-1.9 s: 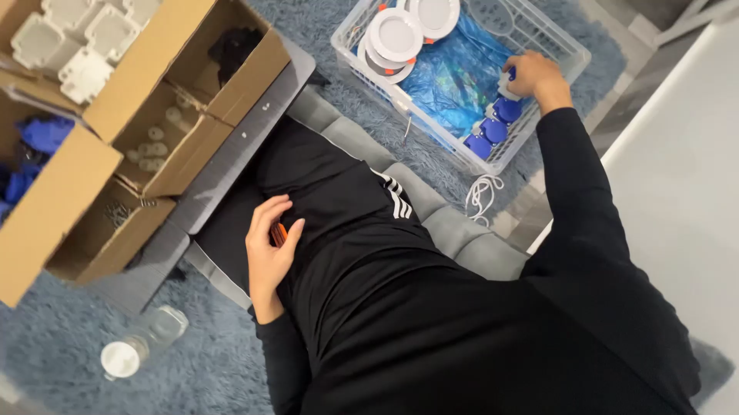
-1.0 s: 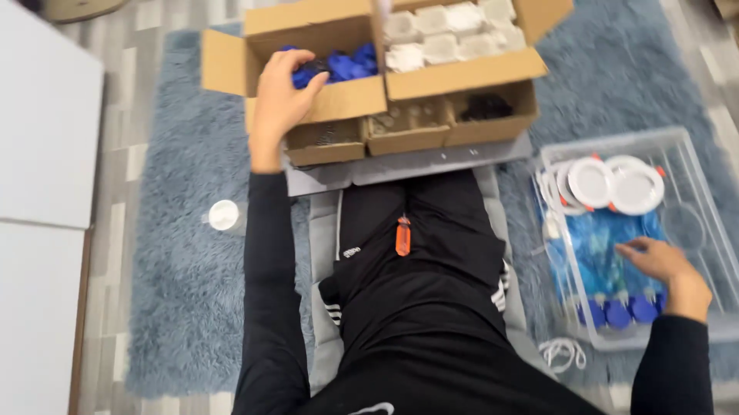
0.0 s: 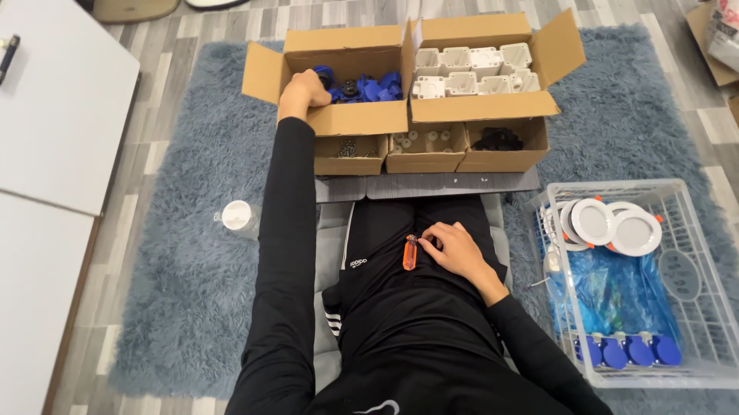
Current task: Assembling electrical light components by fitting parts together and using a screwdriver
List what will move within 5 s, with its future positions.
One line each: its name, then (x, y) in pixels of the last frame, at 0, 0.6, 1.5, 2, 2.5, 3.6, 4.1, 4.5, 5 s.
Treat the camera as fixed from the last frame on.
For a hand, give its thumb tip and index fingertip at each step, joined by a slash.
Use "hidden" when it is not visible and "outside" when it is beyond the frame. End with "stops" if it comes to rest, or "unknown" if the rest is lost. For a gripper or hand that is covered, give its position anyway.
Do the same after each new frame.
blue socket cover with black core: (320, 81) (331, 58) (391, 159) (396, 184) (402, 184) (399, 175) (385, 178) (393, 179) (400, 174)
thin black gasket: hidden hidden hidden hidden hidden (496, 122) (408, 171) (404, 168) (404, 166)
left hand: (317, 100)/(313, 95) (323, 51)/(330, 35) (397, 177)/(382, 140) (400, 196)/(403, 170) (403, 195)/(407, 172) (405, 182)/(405, 158) (402, 172)/(405, 166) (396, 169)/(396, 166) (394, 166)/(396, 166)
right hand: (422, 242)/(425, 243) (424, 242)/(427, 242) (483, 128)/(484, 129) (471, 114)/(498, 121) (486, 137)/(498, 127) (494, 123)/(492, 114) (419, 170)/(413, 166) stops

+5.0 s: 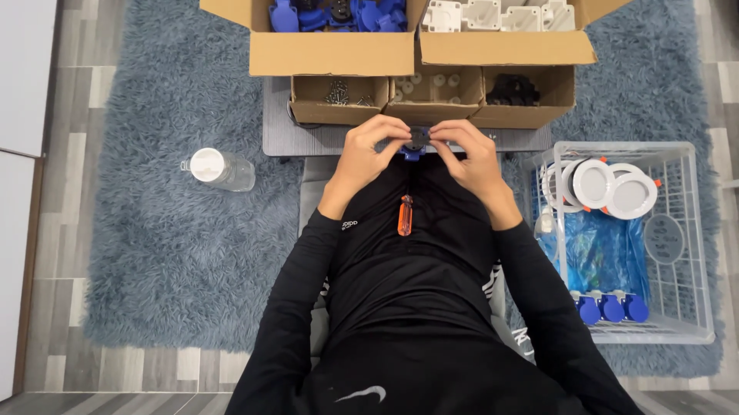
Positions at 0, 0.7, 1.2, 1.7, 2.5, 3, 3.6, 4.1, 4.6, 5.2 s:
blue socket cover with black core: (415, 148) (414, 144) (413, 143) (412, 144) (412, 141) (410, 144) (406, 156) (387, 147) (410, 165) (418, 168)
thin black gasket: (419, 137) (414, 137) (413, 137) (412, 139) (412, 139) (410, 143) (407, 156) (391, 146) hidden hidden
white plastic socket housing: (442, 16) (442, 16) (442, 16) (442, 16) (442, 16) (442, 16) (444, 14) (492, 30) (442, 161) (444, 159)
left hand: (407, 136)/(411, 137) (402, 142)/(406, 143) (400, 143)/(403, 144) (402, 152)/(399, 152) (416, 165)/(398, 125) (415, 166)/(398, 126) (407, 181)/(398, 135) (390, 171)/(384, 126) (425, 187)/(416, 138) (437, 188)/(420, 142)
right hand: (432, 139)/(430, 136) (428, 143)/(425, 141) (426, 143)/(424, 143) (426, 148)/(421, 147) (426, 150)/(424, 148) (440, 127)/(441, 125) (444, 33)/(439, 6) (489, 57)/(520, 1) (422, 182)/(447, 150) (421, 178)/(448, 150)

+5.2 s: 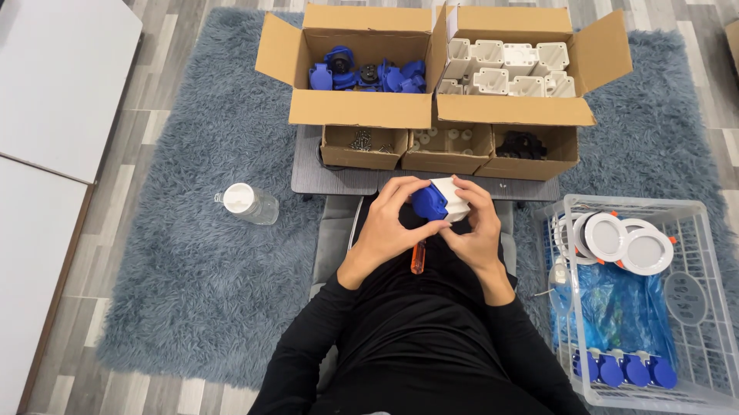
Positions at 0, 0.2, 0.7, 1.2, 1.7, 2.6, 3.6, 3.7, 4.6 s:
blue socket cover with black core: (428, 204) (428, 212) (417, 217) (401, 206) (403, 210) (402, 212) (394, 204) (395, 204) (400, 209)
white plastic socket housing: (453, 198) (446, 204) (423, 202) (414, 193) (417, 200) (418, 203) (405, 190) stops
left hand: (446, 223)/(431, 182) (429, 209)/(423, 173) (439, 228)/(428, 187) (414, 199)/(415, 181) (412, 197)/(417, 183) (413, 201)/(417, 188) (401, 189)/(403, 180) (402, 190)/(404, 180) (417, 202)/(408, 182)
right hand: (431, 215)/(457, 191) (426, 227)/(453, 196) (431, 229)/(434, 187) (448, 174)/(445, 148) (429, 139)/(435, 147) (420, 143)/(432, 151) (430, 201)/(427, 185) (428, 201)/(427, 187) (426, 204)/(425, 194)

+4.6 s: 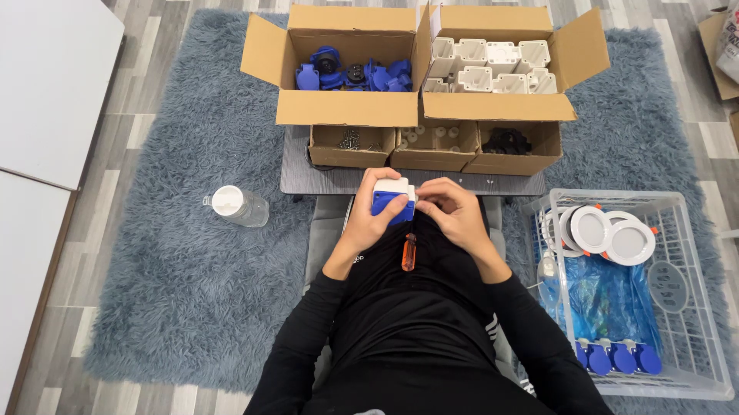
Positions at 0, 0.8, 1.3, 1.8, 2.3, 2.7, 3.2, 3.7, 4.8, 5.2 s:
orange-handled screwdriver: (409, 252) (409, 252) (405, 259) (406, 256) (452, 216) (442, 146) (399, 143) (434, 135) (466, 131) (472, 131)
blue socket cover with black core: (391, 207) (401, 216) (383, 188) (404, 188) (403, 181) (400, 178) (400, 179) (406, 176) stops
white plastic socket housing: (394, 188) (401, 199) (384, 203) (392, 194) (392, 192) (391, 190) (396, 194) (403, 192) stops
small white cable gland: (417, 198) (410, 191) (406, 187) (422, 186) hidden hidden hidden hidden hidden hidden
left hand: (408, 200)/(398, 180) (420, 219)/(408, 187) (406, 208)/(387, 168) (416, 206)/(406, 171) (417, 202)/(400, 167) (416, 198)/(396, 165) (420, 199)/(396, 161) (372, 149)/(351, 125) (364, 137)/(362, 132) (364, 136)/(364, 134)
right hand: (417, 203)/(415, 193) (425, 191)/(413, 203) (421, 259)/(402, 253) (409, 263)/(403, 251) (439, 225)/(447, 206) (445, 151)/(471, 134) (391, 151)/(402, 136) (444, 137)/(463, 123) (483, 128)/(505, 118) (492, 128)/(514, 117)

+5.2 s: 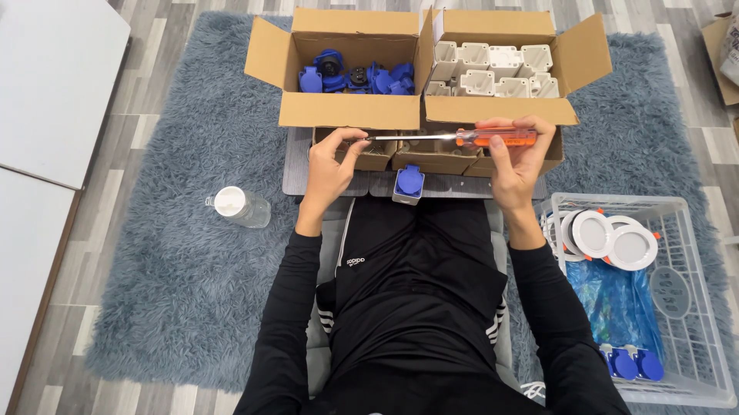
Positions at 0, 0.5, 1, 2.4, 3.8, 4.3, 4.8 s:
orange-handled screwdriver: (476, 137) (497, 129) (494, 114) (444, 117) stops
small metal screw: (368, 138) (388, 158) (423, 168) hidden hidden hidden hidden
left hand: (367, 140)/(367, 138) (390, 167)/(391, 155) (421, 205)/(410, 169) stops
right hand: (495, 134)/(518, 124) (514, 126)/(552, 91) (498, 108)/(524, 63) (454, 133)/(432, 73) (451, 131)/(429, 73) (421, 116)/(434, 70) (435, 130)/(429, 76)

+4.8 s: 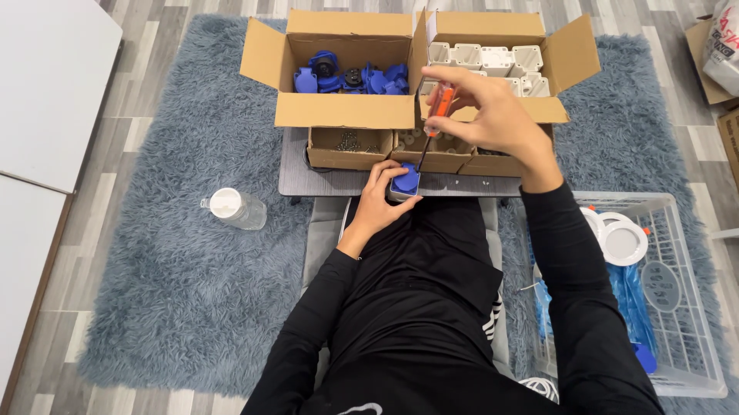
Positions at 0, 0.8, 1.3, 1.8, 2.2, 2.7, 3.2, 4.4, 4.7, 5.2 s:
orange-handled screwdriver: (438, 112) (437, 112) (435, 118) (435, 121) (435, 117) (437, 117) (435, 122) (422, 128) (416, 134) (453, 127)
left hand: (418, 199)/(405, 172) (418, 198)/(405, 172) (417, 199)/(404, 172) (419, 199)/(405, 171) (418, 198)/(404, 172) (419, 200)/(404, 173) (419, 200)/(405, 173) (416, 199)/(399, 174) (423, 196)/(400, 176) (368, 142)/(356, 128)
right hand: (431, 126)/(425, 73) (422, 118)/(425, 75) (432, 136)/(417, 84) (437, 127)/(416, 83) (424, 128)/(432, 80) (426, 124)/(434, 77) (429, 134)/(431, 83) (418, 129)/(436, 110) (411, 134)/(427, 116) (464, 121)/(487, 104)

